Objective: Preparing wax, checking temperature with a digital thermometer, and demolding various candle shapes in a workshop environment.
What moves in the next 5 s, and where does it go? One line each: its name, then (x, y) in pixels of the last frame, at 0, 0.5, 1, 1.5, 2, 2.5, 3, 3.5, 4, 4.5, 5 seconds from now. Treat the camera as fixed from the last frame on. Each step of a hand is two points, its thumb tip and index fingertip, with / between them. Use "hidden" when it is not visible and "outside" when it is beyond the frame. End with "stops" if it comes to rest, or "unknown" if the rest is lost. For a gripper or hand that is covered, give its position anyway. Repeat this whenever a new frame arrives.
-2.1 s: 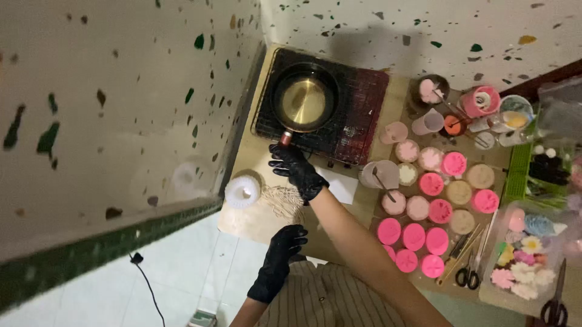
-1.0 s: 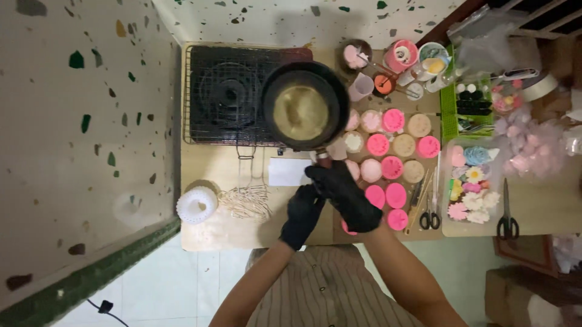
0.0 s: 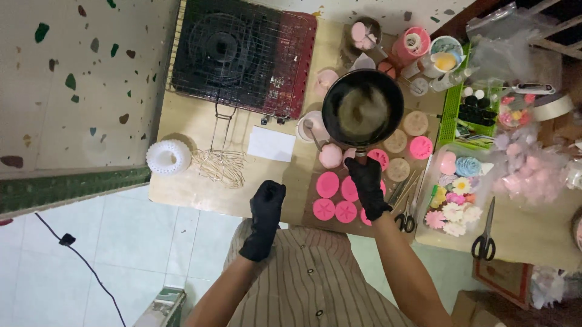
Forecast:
black saucepan with wooden handle: (363, 108) (365, 106) (368, 105) (366, 104) (363, 106) (394, 71) (403, 36) (382, 55) (375, 61) stops
left hand: (284, 187)/(280, 191) (278, 190)/(275, 194) (275, 191)/(272, 196) (270, 192)/(268, 198) (266, 190)/(265, 196) (253, 188)/(251, 192) (237, 194)/(237, 198) (240, 194)/(239, 198) stops
right hand: (348, 160)/(352, 165) (349, 157)/(354, 164) (350, 157)/(356, 164) (350, 157)/(356, 162) (351, 163)/(354, 165) (404, 159)/(392, 153) (389, 114)/(394, 118) (365, 115)/(371, 117) (363, 115)/(367, 120) stops

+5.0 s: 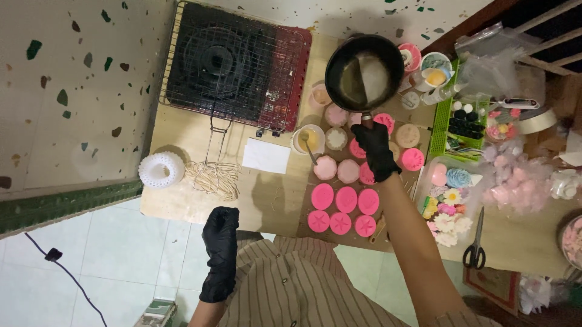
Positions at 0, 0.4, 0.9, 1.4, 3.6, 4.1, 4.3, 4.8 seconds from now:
black saucepan with wooden handle: (365, 74) (368, 71) (362, 73) (367, 62) (211, 37) stops
white digital probe thermometer: (517, 103) (517, 103) (517, 103) (517, 103) (519, 93) (532, 89) outside outside
right hand: (354, 127)/(358, 131) (355, 126)/(361, 129) (353, 126)/(357, 130) (359, 118)/(362, 124) (538, 96)/(535, 101) (554, 85)/(549, 86) outside outside

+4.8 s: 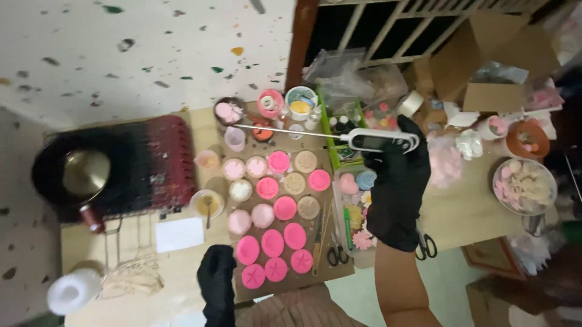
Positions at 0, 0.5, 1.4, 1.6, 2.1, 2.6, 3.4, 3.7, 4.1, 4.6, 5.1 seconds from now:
white digital probe thermometer: (375, 141) (258, 193) (208, 225) (216, 222) (220, 217) (220, 216) (242, 187) (237, 188) (235, 190) (239, 185) (239, 185)
left hand: (225, 254)/(228, 253) (163, 290)/(168, 286) (125, 224)/(144, 210) (134, 220)/(153, 209) (132, 220)/(150, 210) (128, 220)/(148, 210) (116, 297)/(133, 284) (117, 320)/(126, 303) (122, 318)/(133, 302) (123, 305)/(136, 293) outside/(136, 321)
right hand: (396, 142)/(403, 119) (321, 170)/(325, 147) (257, 202)/(251, 189) (260, 202)/(254, 191) (262, 201)/(255, 190) (255, 202)/(249, 191) (255, 178)/(253, 171) (244, 180)/(243, 175) (244, 180)/(248, 172) (284, 191)/(282, 186) (236, 205)/(251, 180)

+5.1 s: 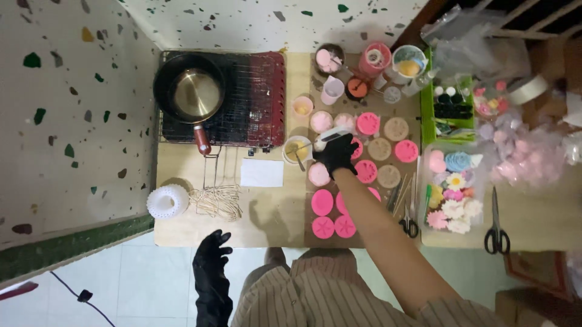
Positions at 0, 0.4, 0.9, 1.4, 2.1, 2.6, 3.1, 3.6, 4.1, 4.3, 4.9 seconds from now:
round beige silicone mold: (322, 145) (344, 157) (397, 211) (410, 256) (437, 284) (485, 274) (517, 271) (520, 276) (523, 258) (532, 263) (527, 276)
white flower-shaped candle: (332, 152) (341, 156) (384, 208) (393, 241) (412, 258) (451, 249) (475, 245) (477, 252) (481, 236) (488, 240) (483, 252)
left hand: (213, 246)/(220, 232) (262, 238)/(268, 225) (379, 205)/(376, 191) (395, 242)/(394, 222) (407, 249)/(407, 231) (445, 240)/(441, 223) (468, 240)/(467, 227) (475, 246)/(471, 234) (481, 231)/(477, 217) (480, 226)/(481, 219) (481, 242)/(473, 232)
right hand: (312, 154)/(331, 133) (330, 170)/(351, 149) (377, 237)/(402, 186) (409, 222)/(400, 200) (416, 252)/(407, 234) (438, 248)/(429, 236) (473, 237)/(460, 219) (465, 247)/(456, 236) (465, 234)/(453, 225) (469, 242)/(459, 229) (468, 251)/(456, 239)

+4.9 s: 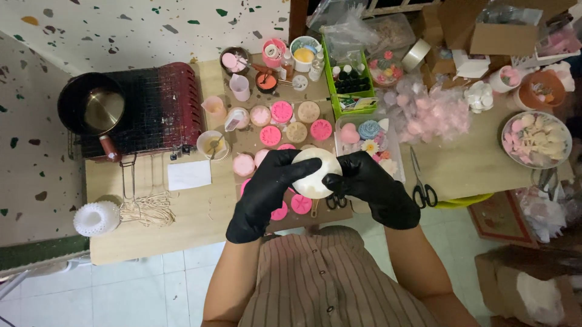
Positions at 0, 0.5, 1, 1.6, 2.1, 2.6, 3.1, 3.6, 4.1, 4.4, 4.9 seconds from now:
round beige silicone mold: (316, 173) (316, 160) (316, 165) (316, 165) (314, 161) (321, 168) (325, 156) (326, 163) (326, 155) (330, 153) (325, 157)
white flower-shaped candle: (316, 174) (316, 162) (315, 167) (316, 167) (314, 162) (320, 170) (324, 161) (327, 165) (329, 160) (337, 160) (337, 159)
left hand: (313, 165)/(320, 162) (309, 152)/(318, 149) (309, 156)/(319, 154) (308, 157)/(318, 155) (305, 159)/(312, 155) (302, 159)/(315, 157) (301, 158)/(302, 148) (297, 153)/(304, 148) (312, 154)/(317, 151) (315, 162)/(320, 154) (315, 158)/(316, 151)
right hand: (328, 183)/(322, 177) (330, 172)/(327, 168) (328, 183)/(324, 171) (325, 182)/(324, 178) (333, 166)/(330, 163) (339, 177)/(332, 169) (345, 162)/(336, 147) (342, 162)/(337, 145) (336, 173)/(366, 141) (323, 172)/(348, 139) (328, 169)/(351, 142)

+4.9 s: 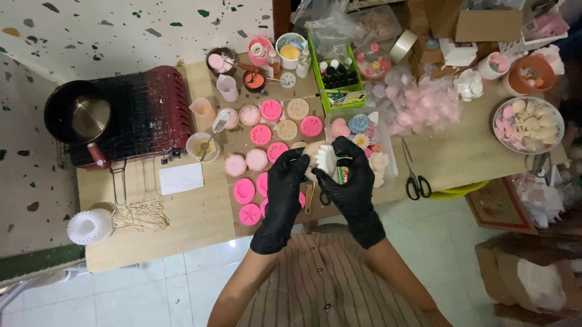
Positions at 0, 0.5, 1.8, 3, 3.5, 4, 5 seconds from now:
round beige silicone mold: (314, 159) (314, 164) (282, 181) (305, 185) (313, 187) stops
white flower-shaped candle: (326, 161) (356, 147) (288, 146) (307, 146) (314, 148) stops
thin wooden skewer: hidden hidden (317, 168) (373, 155) (376, 158) (374, 159) (380, 155)
left hand: (304, 160)/(305, 153) (300, 160)/(298, 153) (278, 153)/(282, 148) (298, 154)/(301, 151) (306, 153)/(313, 147) (303, 156)/(311, 149) (301, 157)/(305, 151)
right hand: (316, 172)/(339, 143) (354, 153)/(353, 134) (326, 204)/(329, 207) (344, 155)/(350, 148) (341, 154)/(344, 149) stops

